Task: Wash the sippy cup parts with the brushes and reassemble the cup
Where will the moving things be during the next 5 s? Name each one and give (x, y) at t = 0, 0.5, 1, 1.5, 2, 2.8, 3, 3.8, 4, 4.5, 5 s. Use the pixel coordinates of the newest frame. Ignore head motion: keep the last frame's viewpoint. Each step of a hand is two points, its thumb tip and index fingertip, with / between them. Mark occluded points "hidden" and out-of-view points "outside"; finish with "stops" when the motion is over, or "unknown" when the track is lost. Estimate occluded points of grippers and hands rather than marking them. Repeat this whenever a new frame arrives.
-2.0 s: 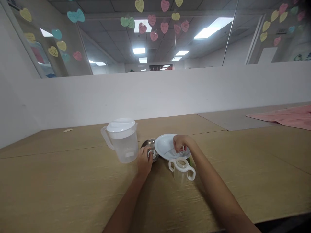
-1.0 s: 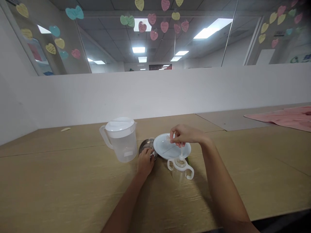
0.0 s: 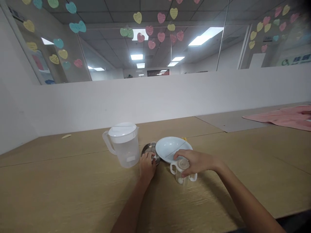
white collar with silicone spout: (153, 157) (165, 151) (172, 154) (176, 150) (177, 151) (178, 150) (181, 147) (194, 151) (185, 157) (180, 161) (180, 161)
left hand: (154, 157)/(155, 157) (161, 157)/(162, 154) (168, 160)/(171, 155) (171, 159)/(174, 162) (174, 161)/(176, 170) (171, 161)/(176, 158) (182, 171)/(179, 156) (186, 173)/(179, 160) (184, 173)/(175, 158) stops
right hand: (183, 178)/(175, 162) (178, 148)/(174, 143) (173, 156)/(168, 148) (177, 150)/(170, 145) (180, 150)/(172, 146) (181, 151)/(175, 144) (182, 150)/(179, 143) (192, 156)/(198, 149) (186, 166)/(190, 158) (186, 166)/(181, 158) (184, 165)/(179, 158)

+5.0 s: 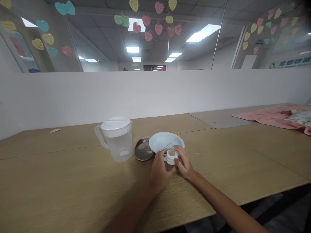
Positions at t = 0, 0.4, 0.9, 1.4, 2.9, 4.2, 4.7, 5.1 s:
clear dome cap: (146, 142) (146, 142) (146, 142) (146, 142) (146, 142) (175, 134) (175, 149) (172, 153)
right hand: (175, 158)/(171, 151) (178, 155)/(174, 153) (174, 166)/(170, 164) (177, 158)/(171, 149) (170, 159)/(172, 152) (177, 133)/(174, 127) (179, 151)/(178, 141) (174, 157)/(172, 146)

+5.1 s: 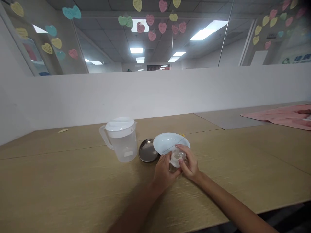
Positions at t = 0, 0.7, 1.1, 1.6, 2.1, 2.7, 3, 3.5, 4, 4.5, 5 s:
left hand: (181, 167)/(176, 155) (180, 167)/(172, 149) (179, 167)/(174, 152) (180, 167)/(177, 156) (180, 166)/(177, 157) (182, 168)/(171, 148) (182, 168)/(172, 149) (181, 168)/(173, 151) stops
right hand: (180, 159)/(178, 147) (179, 161)/(177, 147) (178, 161)/(177, 147) (178, 160)/(177, 147) (178, 159)/(177, 146) (182, 159)/(182, 142) (181, 159)/(180, 144) stops

